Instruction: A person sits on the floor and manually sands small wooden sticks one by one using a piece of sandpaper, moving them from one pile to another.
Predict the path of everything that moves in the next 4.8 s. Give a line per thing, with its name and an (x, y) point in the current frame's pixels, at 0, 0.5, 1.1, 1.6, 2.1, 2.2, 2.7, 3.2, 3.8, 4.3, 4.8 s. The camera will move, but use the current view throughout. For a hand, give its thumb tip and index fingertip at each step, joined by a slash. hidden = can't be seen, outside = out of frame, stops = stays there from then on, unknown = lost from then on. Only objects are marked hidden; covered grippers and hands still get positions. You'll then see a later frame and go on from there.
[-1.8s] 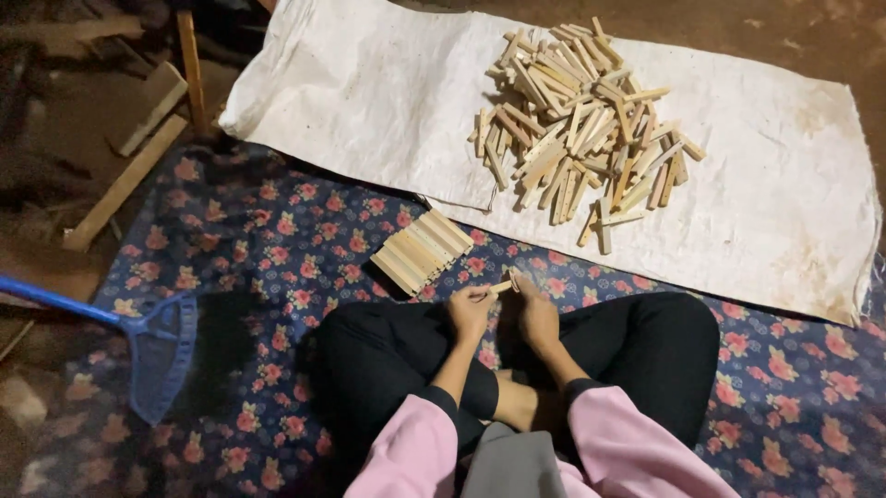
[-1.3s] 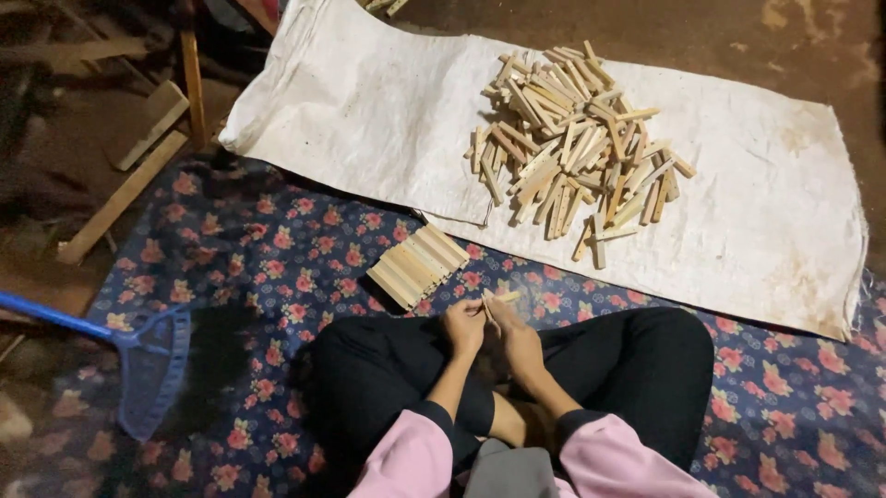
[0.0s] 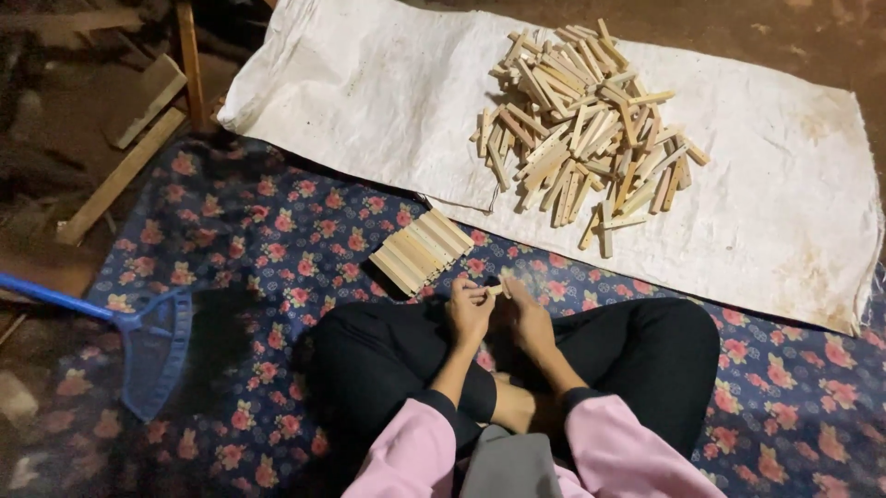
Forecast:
folded piece of sandpaper: (507, 288) (496, 296) (508, 285) (503, 291) (514, 288) (495, 304) (534, 295) (499, 268) (424, 227) (428, 230) (584, 242)
small wooden stick: (491, 290) (506, 286) (494, 296) (493, 296) (498, 297) (506, 291) (505, 292) (480, 270) (405, 233) (407, 234) hidden
left hand: (491, 293)/(475, 288) (493, 297)/(481, 289) (499, 303)/(487, 294) (495, 299)/(485, 294) (499, 303)/(488, 296) (498, 305)/(488, 294) (501, 310)/(501, 294) (484, 300)/(481, 281) (432, 254)/(422, 245) (434, 256)/(422, 250) (558, 268)/(559, 261)
right hand: (511, 309)/(503, 277) (503, 314)/(494, 281) (506, 322)/(506, 285) (507, 318)/(502, 284) (512, 316)/(497, 279) (510, 322)/(490, 289) (534, 301)/(546, 291) (506, 286)/(500, 277) (429, 236)/(422, 230) (433, 238)/(430, 233) (587, 251)/(587, 243)

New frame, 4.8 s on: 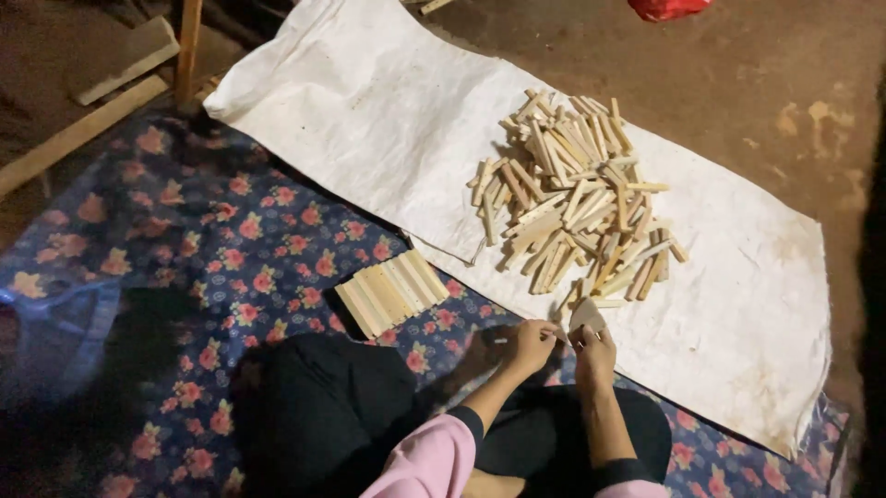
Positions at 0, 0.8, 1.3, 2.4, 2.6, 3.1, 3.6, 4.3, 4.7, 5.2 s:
folded piece of sandpaper: (586, 317) (593, 310) (506, 349) (505, 350) (485, 354) (506, 341) (488, 350) (505, 343) (506, 346) (507, 352)
small wooden stick: (576, 307) (557, 293) (460, 340) (461, 334) (475, 333) (471, 333) (477, 331) (470, 333) stops
left hand: (554, 337)/(556, 329) (569, 317)/(569, 304) (482, 350)/(471, 341) (468, 347)/(466, 336) (465, 345)/(464, 336) (471, 345)/(470, 336) (471, 344)/(470, 334) (469, 342)/(466, 332) (485, 349)/(475, 335) (485, 355)/(473, 334)
right hand: (587, 327)/(587, 319) (598, 320)/(599, 312) (505, 361)/(505, 334) (492, 379)/(497, 339) (478, 384)/(484, 339) (502, 370)/(504, 338) (481, 386)/(491, 347) (498, 373)/(504, 344) (503, 362)/(508, 342) (495, 377)/(505, 338)

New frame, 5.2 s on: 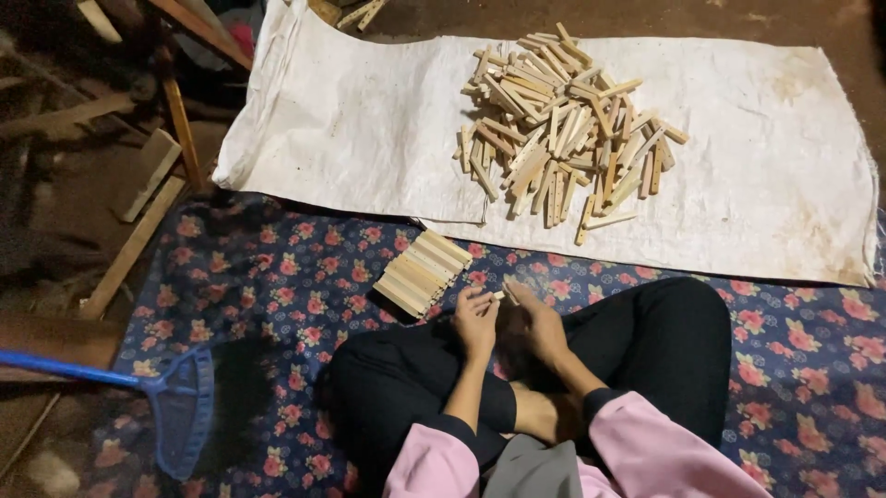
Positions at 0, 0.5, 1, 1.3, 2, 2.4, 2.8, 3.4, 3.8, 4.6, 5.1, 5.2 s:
folded piece of sandpaper: (511, 292) (515, 289) (495, 300) (498, 300) (531, 290) (514, 285) (509, 296) (509, 290) (492, 307) (509, 296) (500, 299) (518, 288)
right hand: (509, 318)/(505, 281) (517, 315)/(508, 285) (498, 326)/(490, 292) (499, 326)/(490, 291) (538, 310)/(530, 294) (519, 312)/(507, 286) (507, 327)/(498, 291) (512, 315)/(504, 283) (498, 330)/(484, 297) (511, 328)/(507, 287) (502, 328)/(493, 294) (529, 314)/(519, 287)

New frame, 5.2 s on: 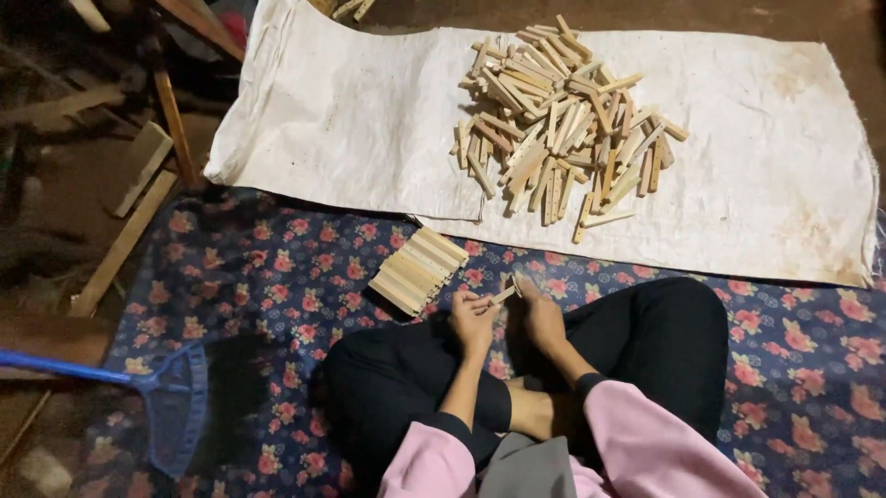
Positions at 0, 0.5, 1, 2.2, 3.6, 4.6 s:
folded piece of sandpaper: (516, 284) (492, 308) (518, 286) (515, 283) (514, 286) (503, 277)
small wooden stick: (501, 296) (504, 295) (501, 297) (500, 295) (501, 300) (472, 277)
right hand: (527, 309)/(517, 282) (495, 332)/(484, 298) (532, 308)/(518, 280) (527, 305)/(512, 279) (523, 308)/(509, 282) (511, 286)/(503, 274)

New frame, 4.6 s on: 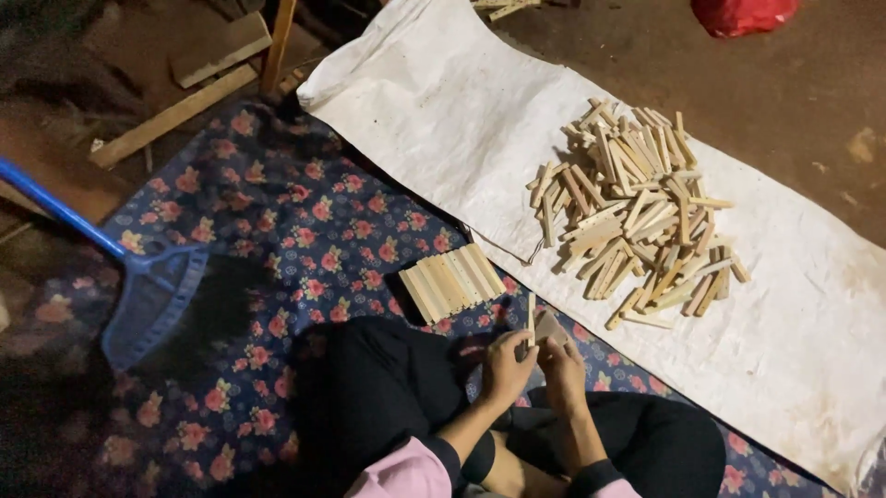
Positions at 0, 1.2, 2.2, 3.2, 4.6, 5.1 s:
folded piece of sandpaper: (550, 329) (500, 269) (640, 335) (527, 351) (539, 349) (522, 355)
small wooden stick: (532, 318) (467, 267) hidden hidden hidden hidden
small pale wooden stick: (647, 321) (647, 321) (647, 321) (526, 344) (517, 341) (525, 350)
left hand: (534, 351)/(531, 334) (501, 313)/(497, 293) (631, 344)/(635, 322) (520, 346)/(513, 336) (515, 349)/(508, 338) (521, 349)/(504, 338)
right hand: (554, 342)/(550, 325) (505, 280)/(500, 274) (644, 339)/(640, 340) (528, 365)/(525, 331) (537, 369)/(536, 341) (526, 373)/(521, 337)

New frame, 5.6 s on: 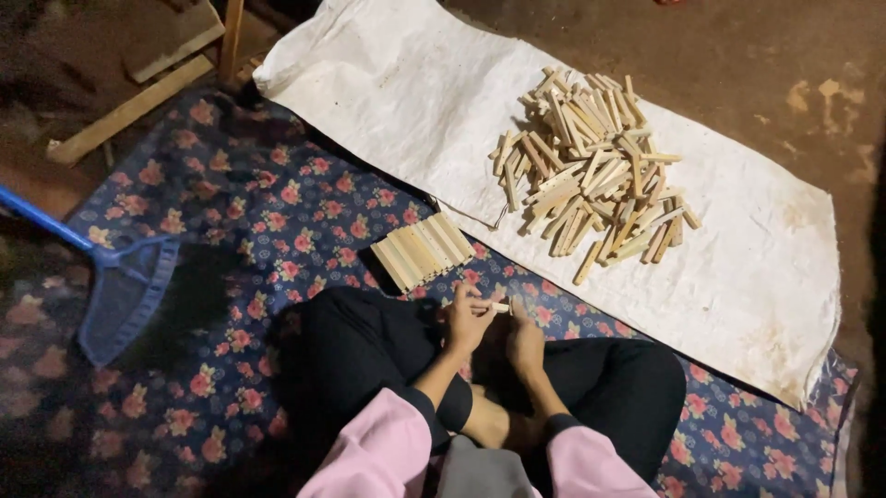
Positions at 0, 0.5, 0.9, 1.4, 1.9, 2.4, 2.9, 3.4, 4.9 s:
folded piece of sandpaper: (514, 306) (498, 303) (522, 307) (499, 305) (509, 305) (515, 305) (499, 307) (495, 314) (487, 310)
right hand: (514, 328)/(506, 299) (492, 331)/(498, 298) (520, 320)/(518, 303) (504, 327)/(498, 298) (512, 328)/(501, 299) (514, 317)/(512, 293) (490, 334)/(491, 296) (484, 335)/(489, 299) (494, 329)/(482, 293)

